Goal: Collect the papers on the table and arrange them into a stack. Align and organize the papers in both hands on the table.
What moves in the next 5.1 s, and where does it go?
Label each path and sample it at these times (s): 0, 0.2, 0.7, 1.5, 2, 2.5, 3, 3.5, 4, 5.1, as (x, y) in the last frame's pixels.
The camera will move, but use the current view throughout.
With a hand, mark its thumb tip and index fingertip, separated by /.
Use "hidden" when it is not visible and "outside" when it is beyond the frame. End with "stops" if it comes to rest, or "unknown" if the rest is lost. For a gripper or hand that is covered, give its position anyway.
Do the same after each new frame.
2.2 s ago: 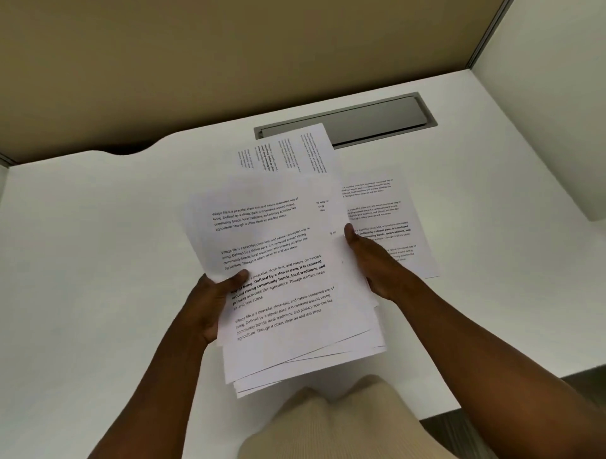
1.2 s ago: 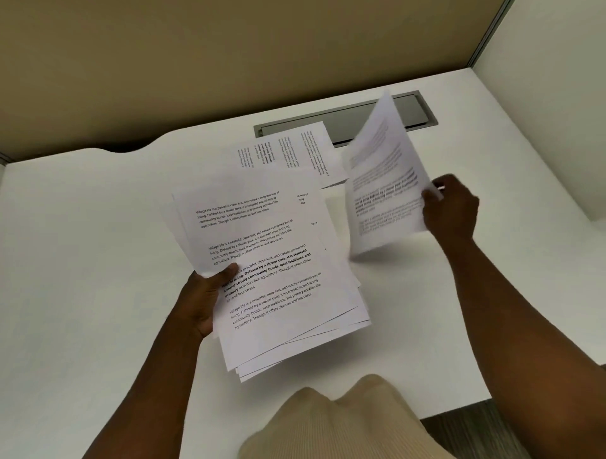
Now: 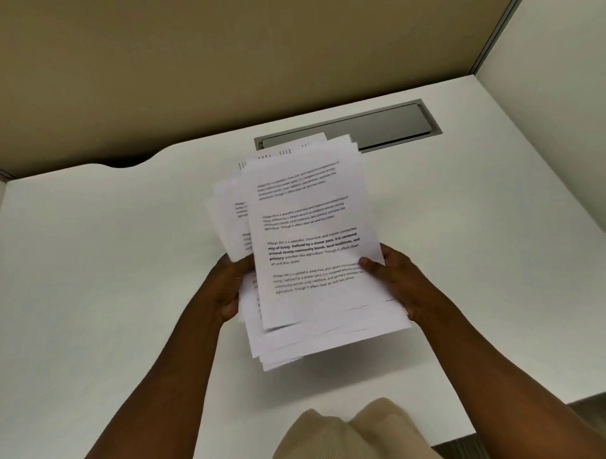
stack of printed papers: (311, 254) (340, 206) (351, 184) (357, 190) (363, 225) (317, 258) (292, 312) (289, 220) (285, 258) (283, 250)
printed sheet of paper: (279, 151) (279, 151) (277, 176) (275, 184) (260, 149) (306, 225) (278, 308) hidden hidden hidden
left hand: (268, 252)/(271, 244) (250, 211)/(263, 220) (277, 170)/(262, 155) (271, 181)/(257, 163) (259, 144)/(246, 136) (249, 216)/(246, 209) (247, 304)/(242, 281) (243, 261)/(230, 236) (221, 272)/(217, 244) (229, 261)/(219, 227)
right hand: (359, 260)/(355, 246) (379, 234)/(379, 222) (380, 209)/(381, 199) (390, 206)/(389, 205) (400, 247)/(399, 238) (365, 277)/(359, 269) (359, 275)/(339, 272) (342, 246)/(334, 222) (352, 255)/(342, 247) (341, 242)/(333, 237)

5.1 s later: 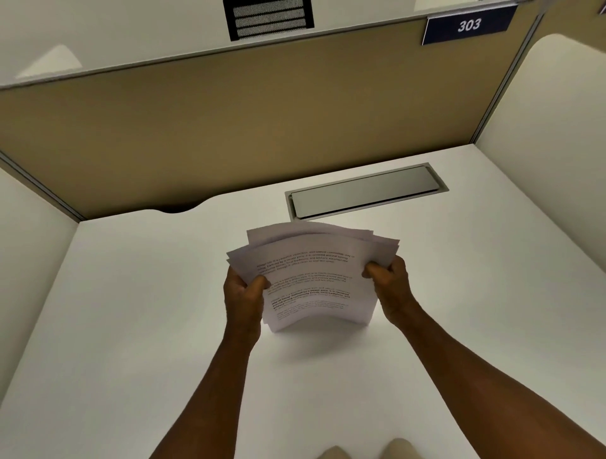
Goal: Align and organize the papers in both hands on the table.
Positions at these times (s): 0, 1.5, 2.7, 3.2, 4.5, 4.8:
stack of printed papers: (314, 277) (317, 277) (310, 267) (309, 270) (309, 269) (306, 266)
left hand: (271, 284)/(264, 257) (266, 279)/(252, 255) (263, 260)/(252, 243) (268, 261)/(254, 243) (270, 277)/(260, 256) (270, 274)/(266, 259)
right hand: (363, 273)/(356, 269) (364, 270)/(362, 251) (356, 256)/(355, 239) (363, 220)/(356, 237) (353, 258)/(353, 241) (350, 258)/(346, 246)

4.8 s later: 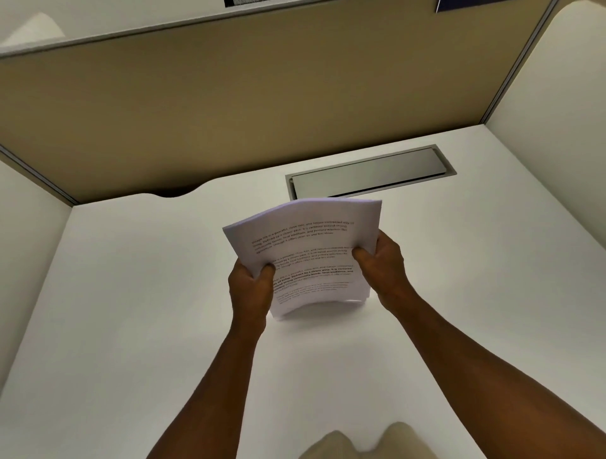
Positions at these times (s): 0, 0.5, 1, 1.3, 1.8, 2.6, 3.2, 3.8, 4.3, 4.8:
stack of printed papers: (309, 255) (311, 261) (312, 264) (328, 260) (304, 242) (304, 272) (303, 267) (305, 261) (307, 272) (307, 277)
left hand: (270, 263)/(266, 247) (276, 276)/(270, 259) (277, 281)/(275, 268) (284, 262)/(287, 252) (231, 270)/(177, 244) (252, 291)/(244, 276) (251, 282)/(246, 270) (249, 280)/(244, 268) (253, 279)/(244, 271) (229, 268)/(239, 276)
right hand: (354, 247)/(351, 234) (350, 253)/(354, 237) (361, 253)/(386, 222) (329, 232)/(326, 179) (371, 220)/(366, 207) (363, 266)/(357, 251) (355, 257)/(357, 244) (360, 247)/(363, 235) (352, 252)/(359, 245) (373, 236)/(365, 253)

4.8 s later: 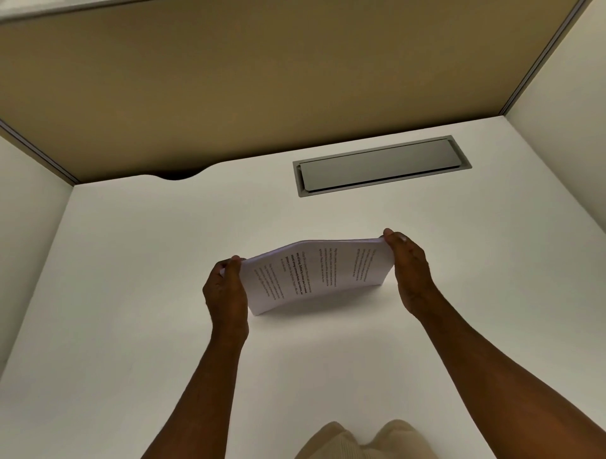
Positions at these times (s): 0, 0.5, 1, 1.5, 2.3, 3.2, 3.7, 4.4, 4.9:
stack of printed papers: (315, 271) (314, 269) (316, 266) (318, 264) (319, 272) (321, 241) (317, 236) (315, 253) (318, 258)
left hand: (235, 258)/(244, 267) (255, 284)/(249, 266) (260, 278)/(254, 265) (262, 282)/(256, 270) (264, 278)/(264, 268) (277, 255)/(245, 228) (267, 245)/(272, 234) (279, 266)/(278, 249) (286, 281)/(282, 265)
right hand: (385, 231)/(376, 248) (366, 259)/(375, 247) (371, 255)/(373, 241) (372, 260)/(375, 245) (377, 246)/(392, 227) (364, 218)/(364, 209) (361, 230)/(358, 219) (352, 249)/(349, 230) (353, 266)/(353, 248)

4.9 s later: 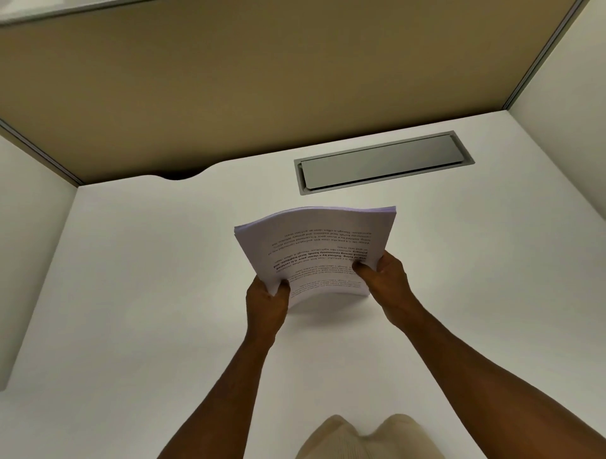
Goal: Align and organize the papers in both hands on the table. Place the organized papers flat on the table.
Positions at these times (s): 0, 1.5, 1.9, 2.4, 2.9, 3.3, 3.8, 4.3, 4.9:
stack of printed papers: (319, 256) (336, 250) (325, 234) (315, 256) (317, 255) (315, 256) (316, 256) (320, 271) (313, 306)
left hand: (288, 279)/(283, 263) (285, 255)/(286, 217) (245, 252)/(221, 213) (254, 274)/(253, 257) (253, 278)/(251, 261) (253, 282)/(251, 268) (257, 283)/(253, 268) (260, 299)/(258, 281) (242, 268)/(241, 269)
right hand: (355, 263)/(354, 245) (373, 212)/(375, 211) (396, 196)/(400, 180) (370, 246)/(372, 232) (375, 249)/(376, 231) (372, 252)/(372, 236) (375, 255)/(377, 240) (376, 269)/(376, 259) (345, 262)/(339, 257)

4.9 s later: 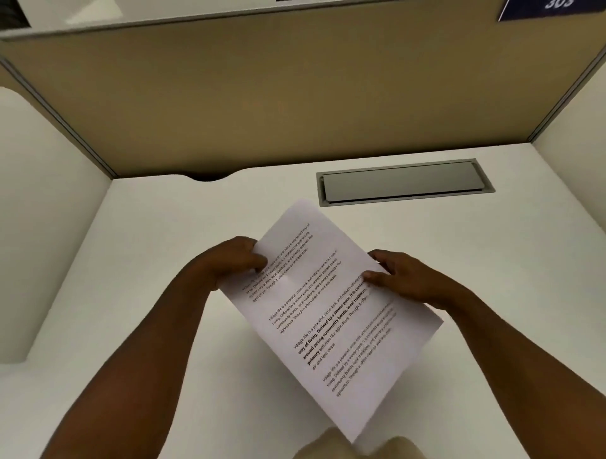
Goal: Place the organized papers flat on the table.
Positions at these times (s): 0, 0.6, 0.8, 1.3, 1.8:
stack of printed papers: (327, 312) (294, 267) (265, 258) (199, 237) (175, 226)
left hand: (262, 269)/(261, 270) (235, 282)/(242, 282) (215, 280)/(224, 278) (160, 247)/(162, 246) (143, 234)/(141, 235)
right hand: (362, 273)/(356, 268) (334, 258)/(330, 252) (302, 250)/(299, 245) (231, 229)/(230, 226) (200, 223)/(200, 221)

